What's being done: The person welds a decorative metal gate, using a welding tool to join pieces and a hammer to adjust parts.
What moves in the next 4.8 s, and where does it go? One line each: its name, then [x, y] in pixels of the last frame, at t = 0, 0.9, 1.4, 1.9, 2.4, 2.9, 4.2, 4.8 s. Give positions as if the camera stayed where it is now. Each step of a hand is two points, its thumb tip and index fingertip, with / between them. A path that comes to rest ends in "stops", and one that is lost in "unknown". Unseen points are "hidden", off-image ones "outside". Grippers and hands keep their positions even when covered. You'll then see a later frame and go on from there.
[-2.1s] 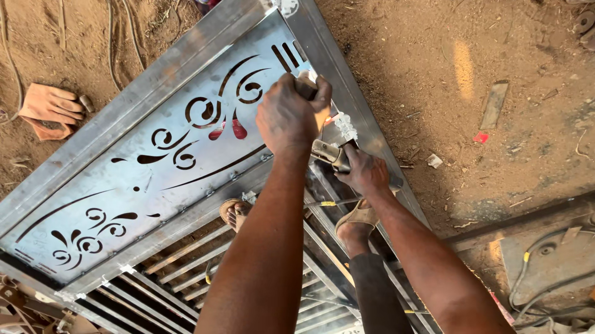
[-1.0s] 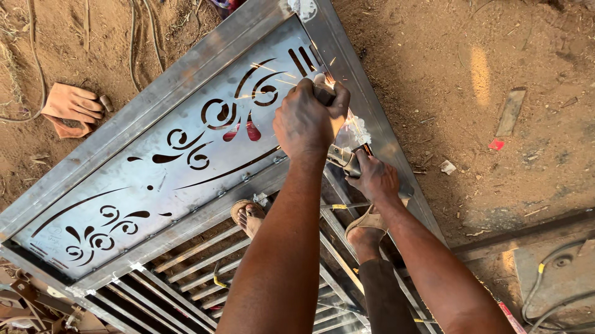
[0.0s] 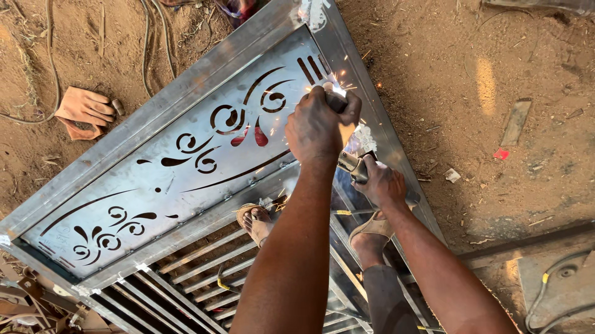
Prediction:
welding electrode holder: [357, 168] [362, 163] [348, 162] [345, 158] [343, 151] [343, 150] [340, 145] [339, 143]
small metal hammer: [335, 99] [341, 90] [293, 74] [313, 79] [312, 80] stops
left hand: [344, 97]/[332, 108] [360, 86]/[339, 101] [314, 68]/[298, 81] [334, 78]/[310, 87] [332, 76]/[311, 90] [331, 79]/[310, 91] [330, 75]/[302, 89] [327, 76]/[306, 91]
right hand: [353, 185]/[366, 163] [352, 180]/[361, 158] [345, 182]/[356, 156] [343, 175]/[351, 147] [339, 171]/[353, 153] [339, 170]/[354, 142] [338, 166]/[349, 136] [336, 164]/[350, 141]

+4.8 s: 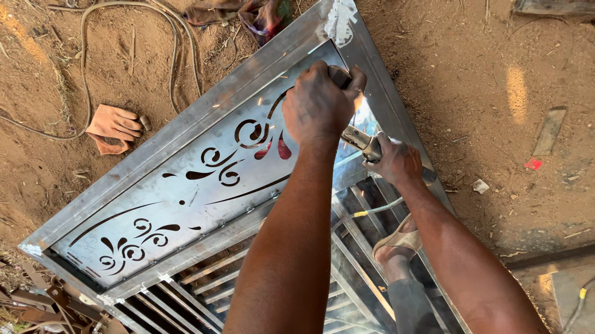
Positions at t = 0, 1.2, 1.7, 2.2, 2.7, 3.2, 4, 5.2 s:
welding electrode holder: [368, 146] [369, 145] [368, 140] [366, 139] [365, 138] [364, 135] [366, 116] [362, 114]
small metal hammer: [338, 77] [370, 71] [359, 66] [355, 68] [350, 67] [347, 74] [345, 75] [341, 79]
left hand: [358, 70]/[336, 87] [394, 70]/[364, 76] [380, 64]/[351, 72] [377, 65]/[346, 75] [372, 62]/[342, 77] [368, 69]/[342, 82] [367, 66]/[346, 85] [368, 74]/[334, 83]
right hand: [365, 167]/[380, 143] [362, 162]/[375, 141] [363, 157]/[376, 138] [362, 160]/[376, 133] [360, 157]/[375, 124] [359, 156]/[373, 122] [355, 139]/[370, 113] [351, 136]/[369, 114]

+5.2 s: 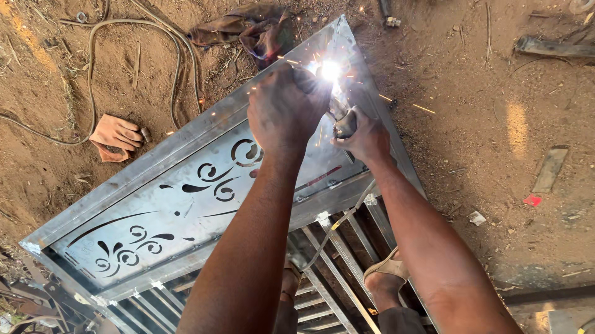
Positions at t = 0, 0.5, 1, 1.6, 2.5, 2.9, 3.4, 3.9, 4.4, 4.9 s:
welding electrode holder: [343, 121] [345, 119] [350, 130] [353, 210] [271, 242] [195, 138] [269, 84] [286, 86] [289, 79] [279, 47]
small metal hammer: [305, 81] [304, 82] [298, 89] [338, 94] [366, 94] [382, 127] [374, 134] stops
left hand: [330, 77]/[301, 85] [323, 80]/[299, 86] [317, 81]/[298, 97] [349, 112]/[325, 92] [366, 90]/[346, 69] [386, 126]/[379, 114] [368, 139]/[376, 119] [373, 145]/[380, 122] [366, 141]/[374, 120] [365, 144]/[387, 123]
right hand: [331, 142]/[350, 121] [332, 140]/[352, 121] [328, 154]/[347, 132] [357, 200]/[373, 204] [271, 239]/[272, 232] [219, 138]/[216, 126] [277, 71]/[281, 78] [298, 71]/[299, 79] [302, 62]/[300, 73] [291, 49]/[288, 43]

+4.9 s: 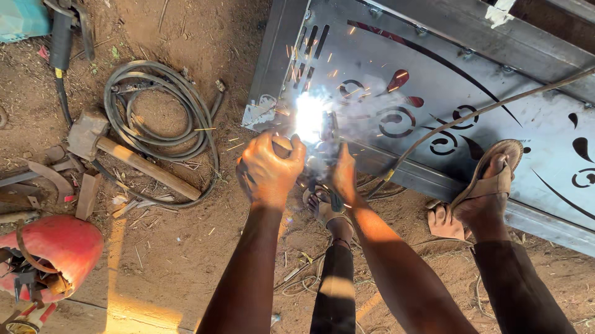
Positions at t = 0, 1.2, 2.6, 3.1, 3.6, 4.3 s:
welding electrode holder: [332, 158] [334, 159] [371, 167] stops
small metal hammer: [283, 143] [282, 139] [324, 145] stops
left hand: [297, 136]/[275, 134] [292, 136]/[277, 150] [337, 139]/[317, 144] [340, 138]/[318, 145] [341, 137]/[318, 146] [338, 137]/[314, 143]
right hand: [325, 155]/[331, 149] [316, 166]/[332, 152] [352, 175]/[370, 163] [354, 170]/[372, 150] [352, 168]/[357, 160] [349, 163]/[352, 156]

